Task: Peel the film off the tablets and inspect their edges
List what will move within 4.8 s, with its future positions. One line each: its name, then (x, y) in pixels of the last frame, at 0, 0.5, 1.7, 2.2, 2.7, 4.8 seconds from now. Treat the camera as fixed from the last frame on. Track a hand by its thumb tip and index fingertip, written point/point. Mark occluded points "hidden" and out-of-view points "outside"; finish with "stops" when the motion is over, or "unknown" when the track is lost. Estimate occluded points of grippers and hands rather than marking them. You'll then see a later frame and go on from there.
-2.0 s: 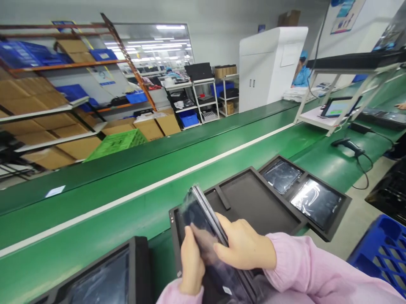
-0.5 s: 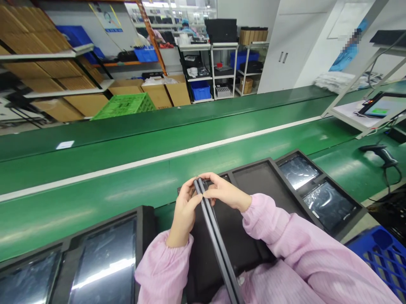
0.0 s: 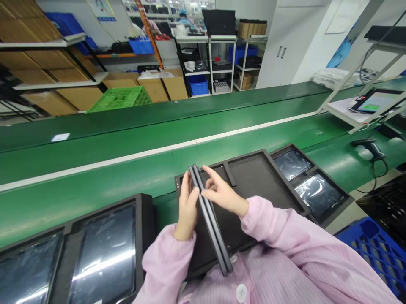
black tablet: (207, 221) (213, 234) (207, 217) (219, 233) (216, 229) (203, 236)
black tablet: (213, 219) (221, 231) (214, 214) (235, 229) (224, 226) (210, 230)
left hand: (199, 191)/(190, 174) (198, 214)/(194, 182) (195, 202)/(186, 177) (207, 208)/(198, 182) (216, 256)/(197, 190) unknown
right hand: (202, 195)/(200, 170) (217, 199)/(209, 178) (218, 202)/(211, 184) (226, 176)/(208, 169) (233, 237)/(219, 208) (227, 274)/(206, 210)

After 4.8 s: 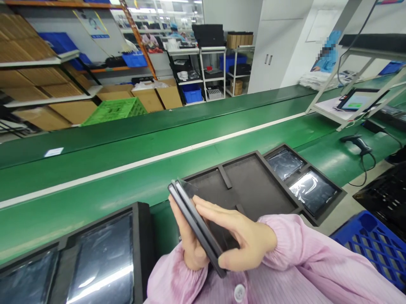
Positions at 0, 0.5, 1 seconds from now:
black tablet: (194, 230) (196, 228) (214, 236)
black tablet: (201, 225) (205, 223) (222, 233)
right hand: (218, 263)/(196, 206) (212, 224)/(200, 208) (205, 179)/(190, 152)

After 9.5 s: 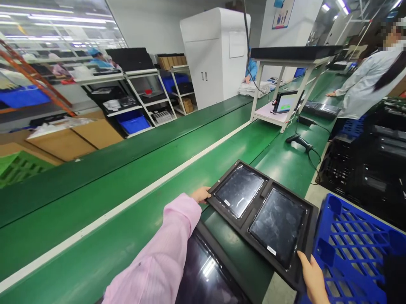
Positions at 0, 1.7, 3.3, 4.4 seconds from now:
black two-slot foam tray: (257, 208) (259, 200) stops
right hand: (298, 250)/(296, 249) (114, 300)/(119, 294) outside outside

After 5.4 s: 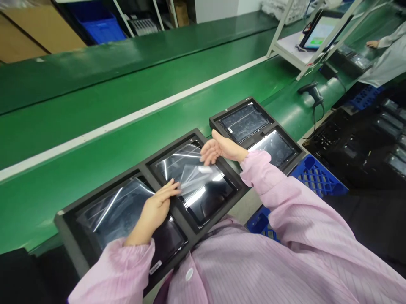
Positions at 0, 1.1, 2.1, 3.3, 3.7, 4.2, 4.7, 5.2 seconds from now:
black tablet: (127, 224) hidden outside (128, 216) (103, 266) (96, 265) (94, 268) (90, 272)
black tablet: (195, 180) (132, 241) outside (85, 256) (81, 281) (73, 280) (70, 282) (64, 288)
clear protective film: (192, 171) (128, 244) hidden (78, 261) hidden hidden hidden hidden
left hand: (170, 197)/(180, 191) (103, 274)/(116, 250) outside (41, 255)/(86, 238) (38, 222)/(44, 199) (32, 218)/(40, 204) (30, 219)/(40, 203) (27, 232)/(26, 206)
right hand: (202, 141)/(202, 157) (148, 204)/(150, 202) outside/(88, 255) (121, 252)/(122, 236) (67, 247)/(75, 238) (44, 217)/(34, 207) (43, 216)/(37, 205) (42, 229)/(38, 204)

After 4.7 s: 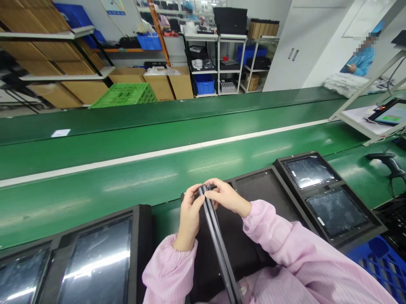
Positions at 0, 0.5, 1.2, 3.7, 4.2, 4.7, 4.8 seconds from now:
left hand: (203, 193)/(200, 186) (207, 201)/(201, 185) (212, 206)/(203, 183) unknown
right hand: (205, 194)/(203, 187) (208, 202)/(204, 186) (211, 206)/(206, 182) unknown

